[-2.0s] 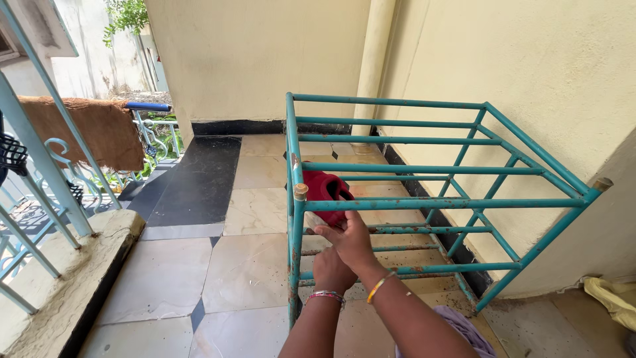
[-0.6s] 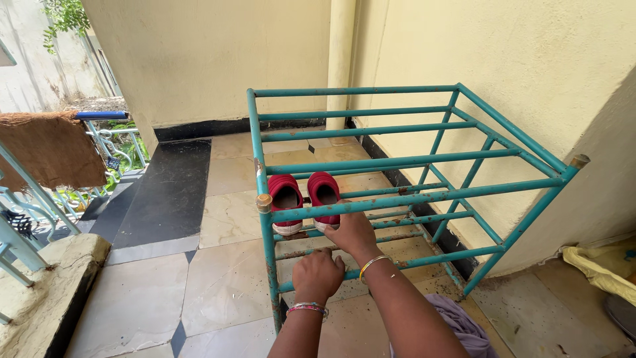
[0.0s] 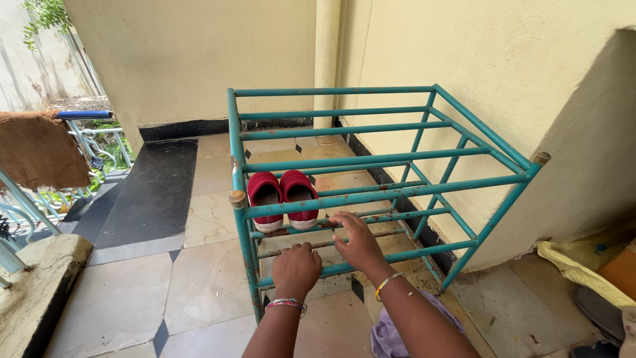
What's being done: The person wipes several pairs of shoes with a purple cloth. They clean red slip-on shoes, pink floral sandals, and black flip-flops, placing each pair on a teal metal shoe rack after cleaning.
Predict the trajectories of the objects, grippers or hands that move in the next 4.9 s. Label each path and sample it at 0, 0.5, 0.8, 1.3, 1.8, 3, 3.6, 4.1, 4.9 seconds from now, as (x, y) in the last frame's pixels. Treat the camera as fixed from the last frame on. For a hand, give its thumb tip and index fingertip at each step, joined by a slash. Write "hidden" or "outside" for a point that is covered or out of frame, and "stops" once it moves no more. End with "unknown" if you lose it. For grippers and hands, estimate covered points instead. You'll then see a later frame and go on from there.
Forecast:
black flip-flop with pale straps: hidden outside outside outside (591, 354) (492, 272) (412, 265) (481, 319) (513, 327)
pink floral sandal: hidden outside outside outside outside outside outside outside (626, 328)
left hand: (315, 253)/(308, 253) (410, 268)/(408, 253) (475, 285)/(476, 272) (483, 294)/(480, 280) (474, 296)/(473, 282) (420, 238)/(461, 234) (370, 234)/(407, 232) (484, 285)/(474, 286) (482, 314)/(467, 284)
right hand: (334, 237)/(332, 218) (441, 260)/(441, 243) (532, 296)/(533, 287) (550, 351)/outside (535, 356)/(561, 345) (536, 326)/(539, 303) (413, 317)/(406, 309) (517, 348)/(515, 347) outside/(589, 353)

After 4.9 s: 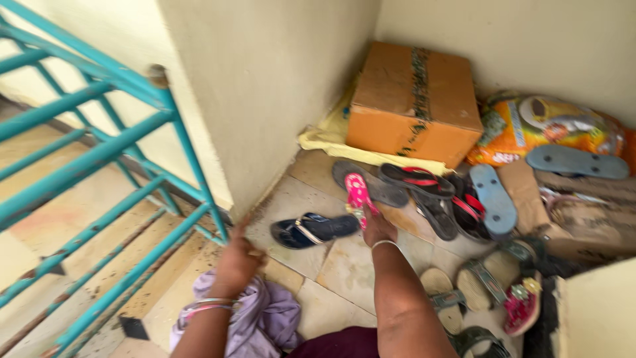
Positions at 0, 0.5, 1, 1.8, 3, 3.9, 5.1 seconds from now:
pink floral sandal: (359, 198) (313, 230) outside outside outside outside outside
purple cloth: (256, 316) (256, 316) (256, 316) (223, 311) outside outside outside
left hand: (269, 252)/(249, 227) (288, 275)/(259, 216) (118, 303)/(101, 256) outside/(52, 250) outside/(64, 262) outside/(72, 250) outside/(66, 251)
right hand: (367, 227)/(369, 204) (334, 180)/(336, 191) (216, 248)/(217, 255) (214, 242)/(207, 243) (114, 332)/(80, 302) (53, 319)/(4, 293) outside/(41, 335)

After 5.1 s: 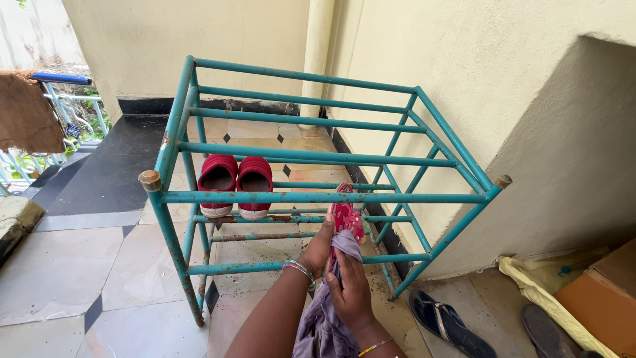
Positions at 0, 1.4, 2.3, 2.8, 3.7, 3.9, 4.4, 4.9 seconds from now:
pink floral sandal: (345, 219) (351, 235) (333, 220) (351, 232) (348, 231) (360, 238) (351, 230) (343, 227)
purple cloth: (326, 316) (332, 320) (329, 326) (335, 320) (334, 319) (339, 317) (336, 319) (350, 309)
left hand: (326, 212)/(353, 216) (337, 219)/(356, 215) (313, 213)/(343, 214) (338, 221)/(358, 221) (337, 212)/(355, 213) (352, 220)/(361, 217) (341, 212)/(354, 210) (329, 210)/(350, 205)
right hand: (329, 273)/(336, 247) (355, 260)/(363, 238) (350, 279)/(339, 266) (350, 261)/(357, 231) (358, 266)/(355, 244) (366, 259)/(365, 238) (356, 276)/(350, 248) (381, 268)/(383, 248)

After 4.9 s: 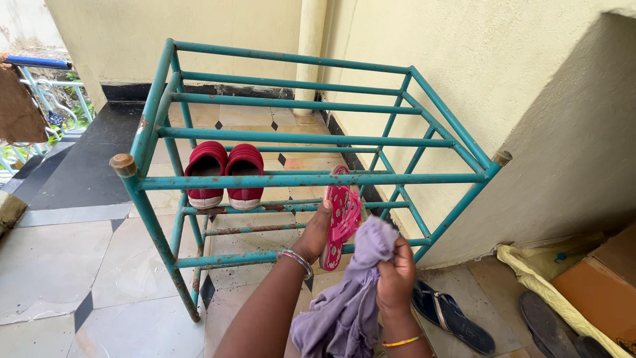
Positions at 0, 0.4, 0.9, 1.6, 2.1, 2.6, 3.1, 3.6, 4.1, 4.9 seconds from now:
pink floral sandal: (339, 218) (346, 198) (340, 221) (352, 234) (358, 238) (353, 239) (346, 262) (365, 241) (355, 244) (354, 241)
purple cloth: (346, 300) (328, 305) (329, 309) (353, 293) (346, 303) (346, 307) (355, 295) (357, 298) (354, 304) (355, 304)
left hand: (325, 200)/(346, 195) (338, 210)/(350, 203) (339, 210)/(351, 208) (346, 217)/(358, 220) (352, 223)/(362, 223) (349, 220)/(360, 230) (358, 238)/(364, 236) (362, 229)/(368, 230) (356, 225)/(365, 236) (354, 220)/(365, 232)
right hand: (378, 259)/(380, 239) (341, 244)/(348, 201) (346, 242)/(345, 205) (405, 226)/(412, 204) (378, 234)/(368, 225) (371, 250)/(364, 231) (380, 248)/(370, 230) (404, 238)/(408, 209) (382, 238)/(379, 217) (386, 233)/(376, 223)

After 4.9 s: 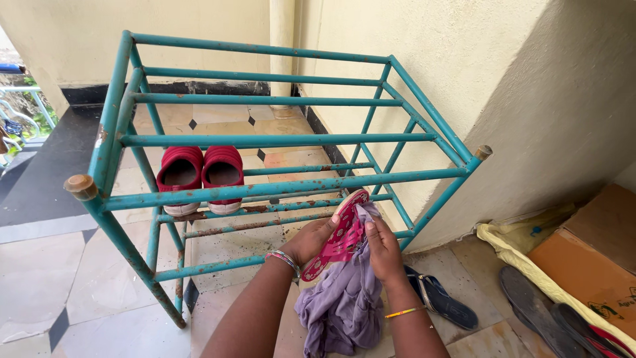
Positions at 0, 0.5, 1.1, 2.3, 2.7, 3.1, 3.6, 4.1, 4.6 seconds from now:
pink floral sandal: (338, 235) (329, 243) (324, 223) (316, 205) (319, 210) (322, 198) (329, 213) (334, 245) (338, 228)
purple cloth: (343, 298) (342, 294) (343, 287) (337, 301) (331, 308) (344, 274) (350, 305) (336, 297) (361, 284)
left hand: (336, 214)/(349, 224) (334, 214)/(343, 226) (311, 199)/(334, 207) (298, 193)/(319, 190) (301, 196)/(317, 193) (320, 201)/(313, 193) (325, 205)/(326, 197) (337, 221)/(341, 205) (327, 207)/(348, 216)
right hand: (370, 224)/(359, 215) (346, 226)/(358, 197) (361, 225)/(364, 205) (349, 270)/(333, 257) (329, 286)/(315, 277) (370, 234)/(377, 219) (373, 284)/(353, 277) (347, 237)/(347, 210) (407, 234)/(403, 218)

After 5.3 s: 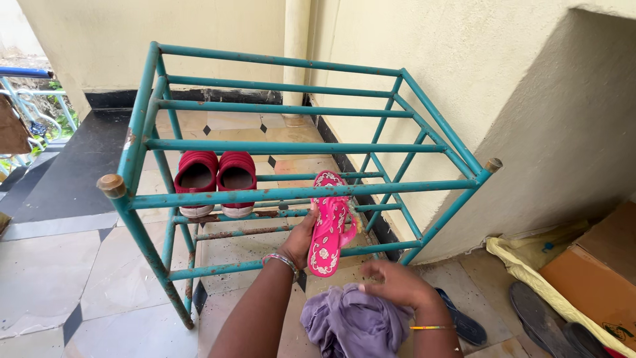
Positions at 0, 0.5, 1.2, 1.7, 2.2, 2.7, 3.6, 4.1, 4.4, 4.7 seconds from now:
pink floral sandal: (329, 223) (328, 214) (294, 177) stops
pink floral sandal: hidden hidden hidden hidden outside outside outside outside (501, 340) (364, 297)
left hand: (315, 205)/(340, 212) (316, 212)/(326, 206) (282, 210)/(276, 207) (327, 223)/(317, 214) (357, 255)/(357, 250) (394, 287)/(393, 274) (459, 324)/(463, 300) (468, 330)/(478, 310) (464, 332)/(421, 251) (342, 262)/(335, 246)
right hand: (363, 285)/(364, 267) (333, 247)/(352, 217) (286, 200)/(307, 184) (325, 208)/(329, 198) (508, 285)/(505, 280) (519, 305)/(523, 299) outside outside (491, 272)/(480, 271) (374, 262)/(365, 263)

